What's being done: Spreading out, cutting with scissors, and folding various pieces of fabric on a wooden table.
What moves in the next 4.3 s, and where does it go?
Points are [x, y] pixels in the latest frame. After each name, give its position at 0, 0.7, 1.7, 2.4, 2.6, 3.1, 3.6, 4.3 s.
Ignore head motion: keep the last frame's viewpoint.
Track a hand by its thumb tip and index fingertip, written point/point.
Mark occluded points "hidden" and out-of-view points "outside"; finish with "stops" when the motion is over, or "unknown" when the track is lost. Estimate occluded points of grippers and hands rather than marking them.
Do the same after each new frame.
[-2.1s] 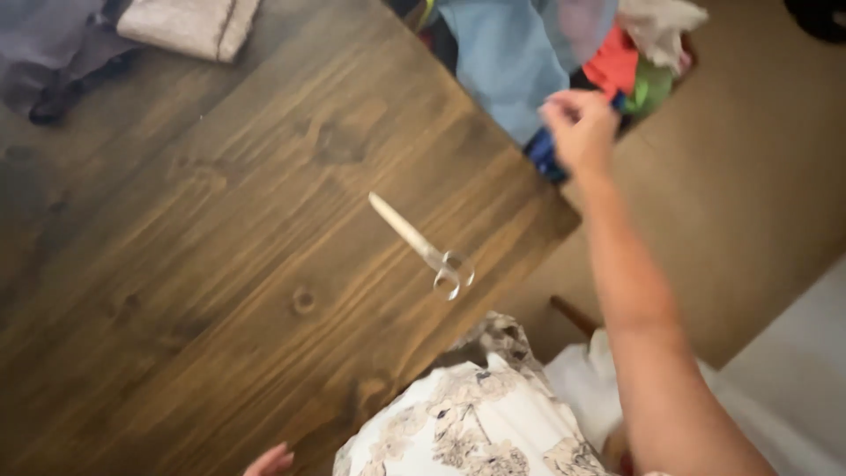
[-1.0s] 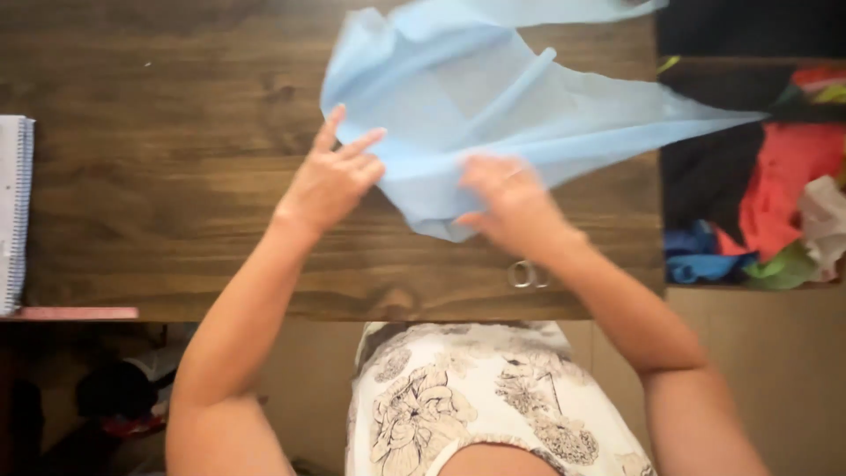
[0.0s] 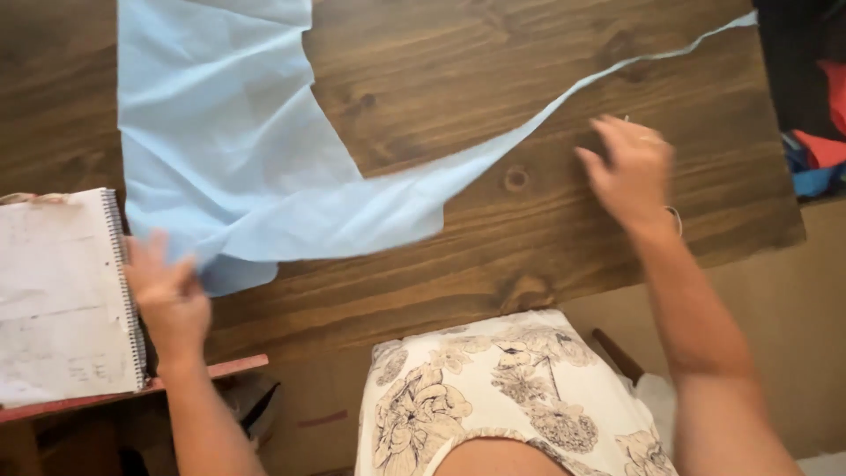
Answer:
light blue fabric piece: [231, 145] [235, 155] [248, 196] [258, 208] [259, 206] [257, 180] [246, 140] [251, 173]
metal scissors: [671, 216] [612, 256] [520, 214] [502, 204] [510, 206] [559, 230] [499, 159] [480, 152]
left hand: [189, 286]/[203, 267] [496, 181]/[468, 167] [471, 182]/[469, 184] [461, 187]/[464, 189] [456, 191]/[458, 196] [398, 120]/[391, 98] [431, 23]/[425, 25] [431, 125]/[430, 123]
right hand: [582, 158]/[594, 128] [623, 307]/[624, 264] [526, 240]/[531, 248] [506, 229]/[520, 234] [517, 237]/[524, 236] [571, 270]/[571, 264] [491, 200]/[494, 206] [474, 192]/[487, 188]

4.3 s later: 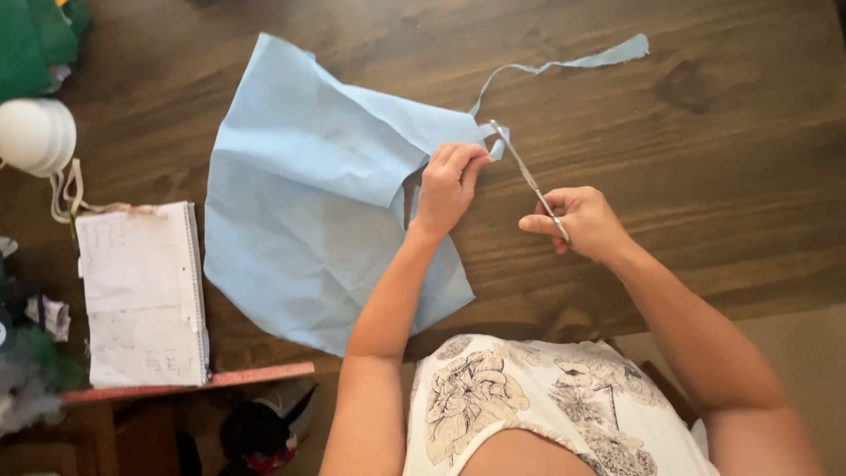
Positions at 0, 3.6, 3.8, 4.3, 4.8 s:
light blue fabric piece: [317, 198] [261, 186] [248, 183] [261, 150] [321, 240]
metal scissors: [534, 188] hidden [641, 179] stops
left hand: [486, 157]/[485, 155] [87, 272]/[47, 265] [273, 298]/[237, 246] [210, 276]/[205, 253] [159, 325]/[171, 332]
right hand: [525, 223]/[538, 220] outside [392, 199]/[355, 148] [457, 22]/[445, 18] [271, 5]/outside

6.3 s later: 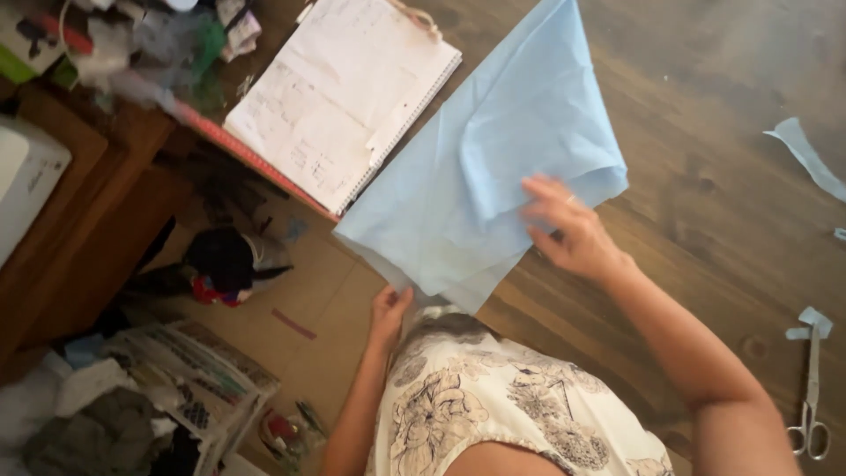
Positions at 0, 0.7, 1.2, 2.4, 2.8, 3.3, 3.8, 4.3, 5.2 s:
light blue fabric piece: [496, 165] [567, 215] [630, 254] [637, 247] [621, 237] [602, 247] [662, 251] [665, 271] [699, 283]
left hand: [407, 289]/[404, 280] [418, 262]/[406, 267] [499, 214]/[472, 193] [521, 190]/[531, 177] [393, 232]/[340, 214] [365, 261]/[378, 284] [639, 369]/[669, 329] [541, 186]/[558, 151] [586, 242]/[616, 194]
right hand: [525, 233]/[521, 217] [612, 300]/[610, 280] [670, 352]/[687, 344] [683, 338]/[707, 325] [583, 303]/[617, 267] [528, 313]/[552, 257] [698, 338]/[721, 312] [700, 362]/[693, 341] [712, 379]/[714, 352]

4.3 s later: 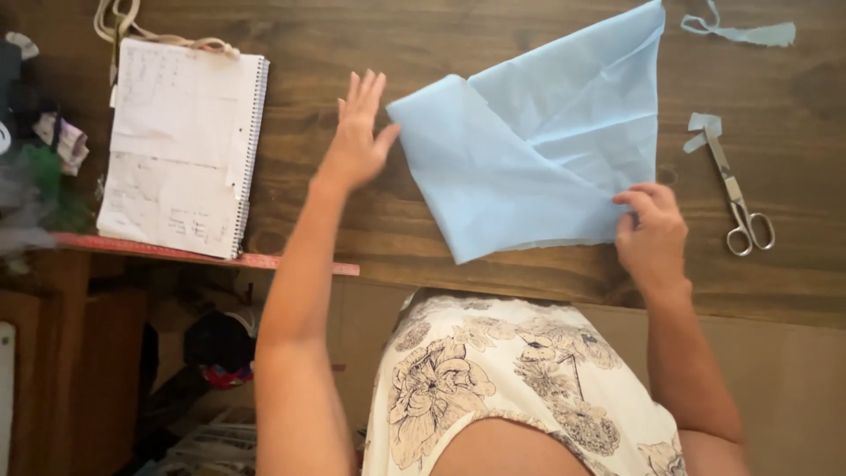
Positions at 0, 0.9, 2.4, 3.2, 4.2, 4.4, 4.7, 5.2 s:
light blue fabric piece: [542, 152] [565, 151] [490, 126] [458, 111] outside outside stops
long thin blue fabric strip: [734, 29] [734, 29] [734, 29] [734, 29] outside outside [608, 61] outside
small blue fabric scrap: [702, 130] [702, 130] [702, 130] [702, 130] [702, 130] [702, 130] [701, 116] [507, 49]
left hand: [405, 135]/[401, 95] [474, 162]/[473, 105] [484, 191]/[503, 137] [432, 81]/[456, 45] outside [524, 39]/outside [530, 106]/[543, 62] [466, 95]/[482, 79]
right hand: [633, 216]/[617, 200] [652, 225]/[641, 200] [532, 181]/[547, 156] [503, 89]/[493, 63] [573, 3]/outside [529, 67]/[520, 62] [674, 130]/[701, 113] [520, 86]/[517, 65]

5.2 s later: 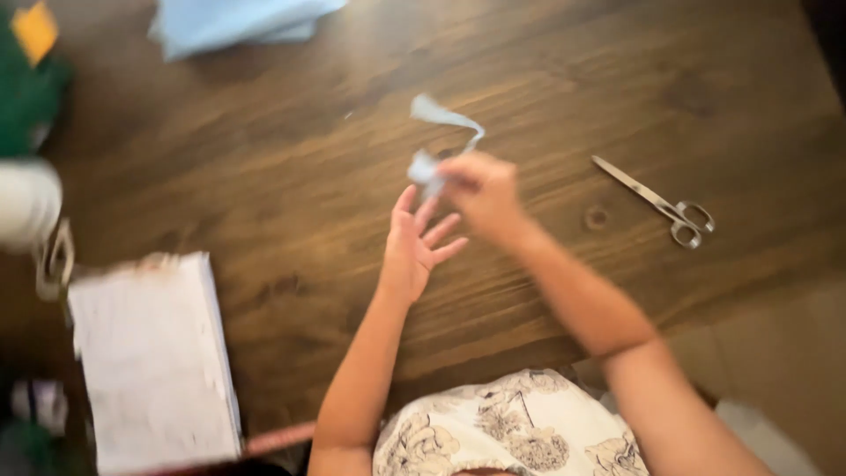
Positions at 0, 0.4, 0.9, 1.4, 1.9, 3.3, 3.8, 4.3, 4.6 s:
long thin blue fabric strip: [456, 126] [330, 345] outside hidden hidden hidden hidden hidden hidden
small blue fabric scrap: [423, 169] [314, 429] outside hidden hidden hidden hidden hidden hidden
black fabric piece: hidden hidden hidden hidden outside outside [799, 20] [819, 71] [597, 184]
left hand: [404, 217]/[413, 191] [327, 421]/[322, 411] outside [288, 464]/[279, 459] [454, 410]/[442, 385] outside unknown
right hand: [448, 188]/[438, 177] [320, 448]/[299, 433] [333, 431]/[331, 427] [428, 463]/[430, 452] [668, 389]/[672, 387] outside unknown

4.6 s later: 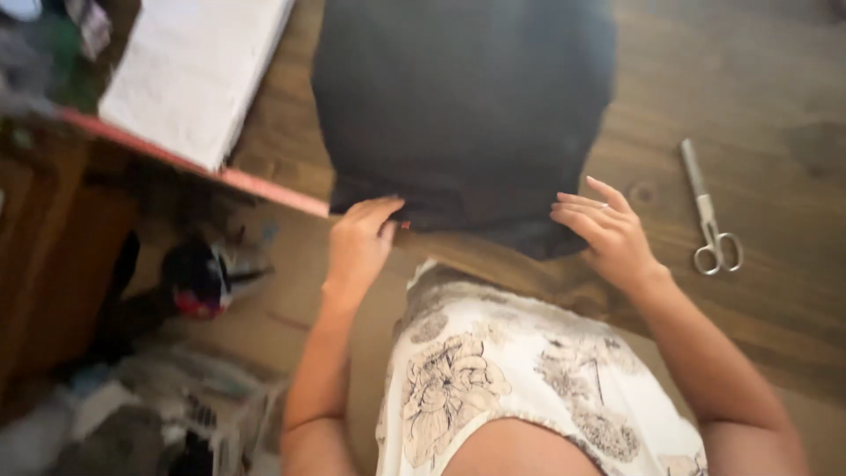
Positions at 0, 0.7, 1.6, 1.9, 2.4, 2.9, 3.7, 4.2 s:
black fabric piece: [463, 119] [495, 173] [505, 150] [508, 152] [508, 195] [493, 86] [448, 74] [510, 128]
left hand: [396, 228]/[408, 206] [473, 230]/[460, 157] [455, 219]/[436, 163] [384, 256]/[344, 247] [377, 300]/[352, 267] [391, 35]/[395, 50] [375, 79]/[338, 6] [509, 155]/[491, 90]
right hand: [577, 221]/[553, 217] [649, 248]/[626, 246] [609, 114]/[627, 75] [557, 285]/[548, 245] [591, 306]/[584, 286] [589, 29]/[601, 11] [447, 120]/[450, 85] [526, 121]/[540, 102]

